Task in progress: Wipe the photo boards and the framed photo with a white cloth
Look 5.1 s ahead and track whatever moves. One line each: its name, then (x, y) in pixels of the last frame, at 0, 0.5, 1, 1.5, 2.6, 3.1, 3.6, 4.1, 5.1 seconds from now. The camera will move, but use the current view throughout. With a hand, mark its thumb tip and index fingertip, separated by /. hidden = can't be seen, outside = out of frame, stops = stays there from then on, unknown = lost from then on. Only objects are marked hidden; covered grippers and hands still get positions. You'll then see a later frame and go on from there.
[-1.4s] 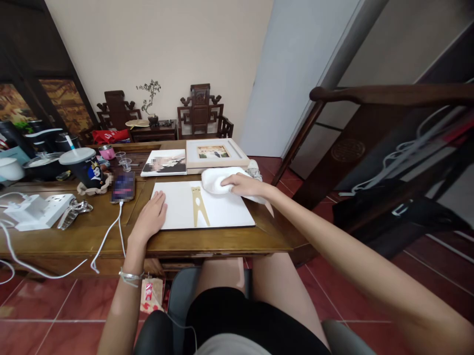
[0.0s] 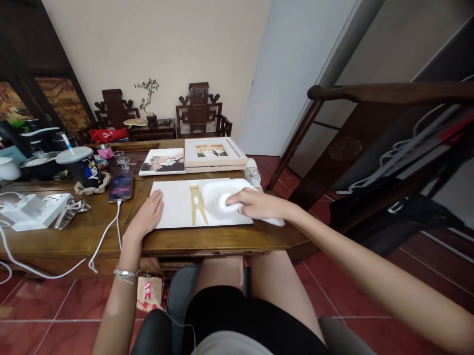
white cloth: (226, 199) (229, 205) (216, 178) (236, 217) (206, 195) (211, 212) (198, 178) (201, 203) (192, 182)
right hand: (245, 210)/(229, 215) (251, 216)/(232, 221) (228, 186)/(217, 190) (265, 235)/(240, 238) (218, 208)/(199, 213) (228, 229)/(206, 233) (198, 191)/(185, 191) (206, 222)/(189, 223) (187, 200)/(175, 197)

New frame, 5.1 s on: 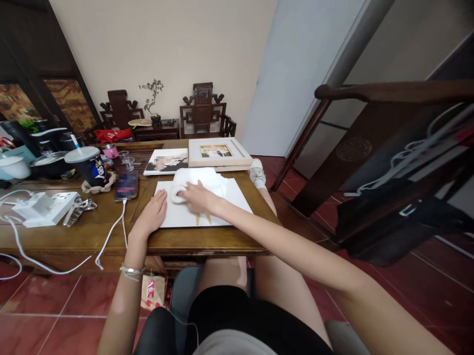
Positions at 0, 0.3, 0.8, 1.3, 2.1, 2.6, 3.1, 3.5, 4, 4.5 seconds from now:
white cloth: (196, 181) (191, 208) (188, 198) (184, 180) (191, 184) (174, 191) (190, 193) (177, 182) (176, 180) (220, 175)
left hand: (166, 201)/(169, 193) (166, 201)/(168, 193) (166, 201)/(169, 192) (167, 200)/(170, 191) (166, 199)/(168, 192) (147, 185)/(155, 180) (166, 196)/(169, 195) (167, 201)/(170, 196) stops
right hand: (191, 200)/(179, 197) (198, 230)/(181, 231) (195, 214)/(179, 219) (178, 197)/(173, 197) (197, 200)/(183, 203) (176, 209)/(161, 213) (201, 205)/(187, 213) (182, 186)/(175, 191) (182, 183)/(173, 186) (225, 177)/(212, 178)

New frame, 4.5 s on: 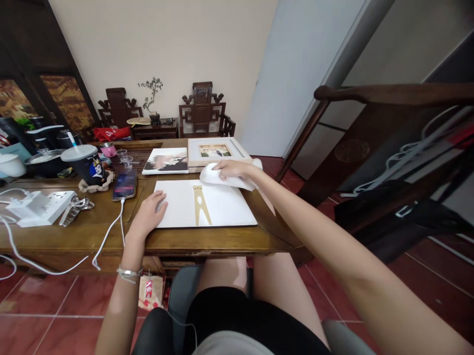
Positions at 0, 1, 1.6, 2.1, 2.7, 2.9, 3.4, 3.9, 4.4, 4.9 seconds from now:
white cloth: (220, 176) (232, 200) (223, 179) (239, 217) (222, 178) (224, 185) (241, 217) (211, 180) (209, 195) (213, 215)
right hand: (225, 178)/(212, 178) (254, 210)/(246, 214) (234, 186)/(229, 186) (273, 236)/(246, 236) (232, 187)/(224, 188) (238, 197)/(230, 200) (270, 233)/(250, 231) (216, 185)/(207, 184) (222, 210)/(203, 214) (235, 234)/(214, 241)

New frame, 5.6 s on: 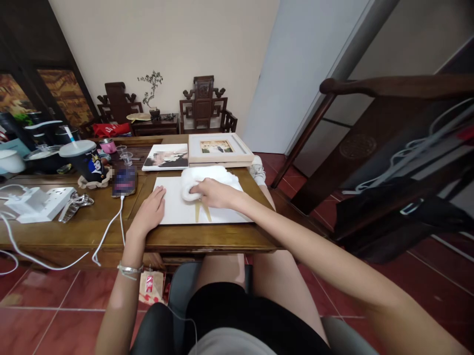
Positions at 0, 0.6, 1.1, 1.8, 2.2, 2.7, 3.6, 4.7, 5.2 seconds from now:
white cloth: (204, 180) (198, 198) (191, 175) (190, 203) (186, 177) (174, 190) (174, 175) (226, 173) (197, 175)
left hand: (164, 200)/(167, 191) (164, 200)/(167, 191) (164, 199)/(166, 190) (164, 200)/(168, 190) (164, 199)/(168, 190) (142, 181)/(154, 178) (151, 184)/(158, 183) (169, 200)/(167, 191) (169, 200)/(167, 191)
right hand: (205, 197)/(192, 199) (206, 214)/(188, 219) (188, 188)/(179, 190) (197, 223)/(183, 230) (184, 191)/(176, 193) (179, 206)/(166, 212) (169, 185)/(162, 189) (232, 177)/(217, 178) (202, 177)/(191, 179)

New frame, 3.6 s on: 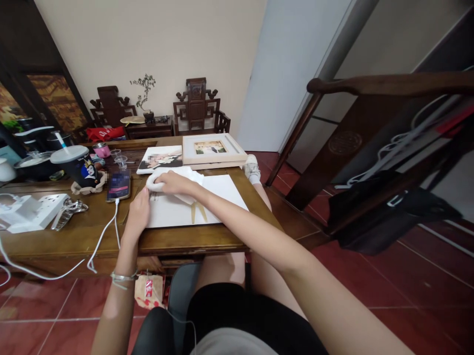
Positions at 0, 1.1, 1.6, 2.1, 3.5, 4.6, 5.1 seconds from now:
white cloth: (169, 177) (220, 173) (191, 177) (225, 175) hidden (224, 189) (288, 236)
large dark wedding photo board with white back: (197, 200) (197, 200) (197, 200) (197, 200) (197, 200) (192, 189) (218, 210)
left hand: (146, 188)/(153, 186) (164, 203)/(163, 194) (165, 203)/(162, 194) (164, 204)/(164, 194) (161, 202)/(153, 191) (113, 202)/(115, 173) (177, 255)/(172, 233)
right hand: (164, 188)/(158, 192) (226, 178)/(211, 179) (196, 179)/(186, 181) (235, 176)/(222, 177) unknown

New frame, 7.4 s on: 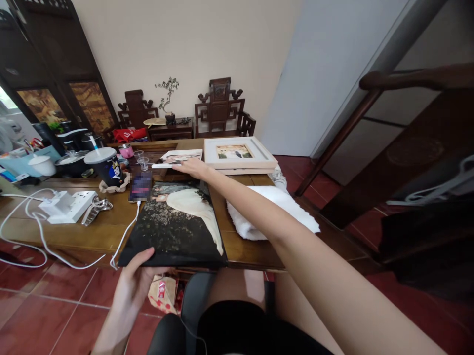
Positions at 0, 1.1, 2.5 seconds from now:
large dark wedding photo board with white back: (179, 219) (178, 170) (179, 173)
left hand: (153, 250)/(148, 246) (169, 178)/(164, 170) (177, 175)/(174, 169)
right hand: (187, 167)/(173, 166) (195, 152)/(179, 147) (264, 148)/(259, 142)

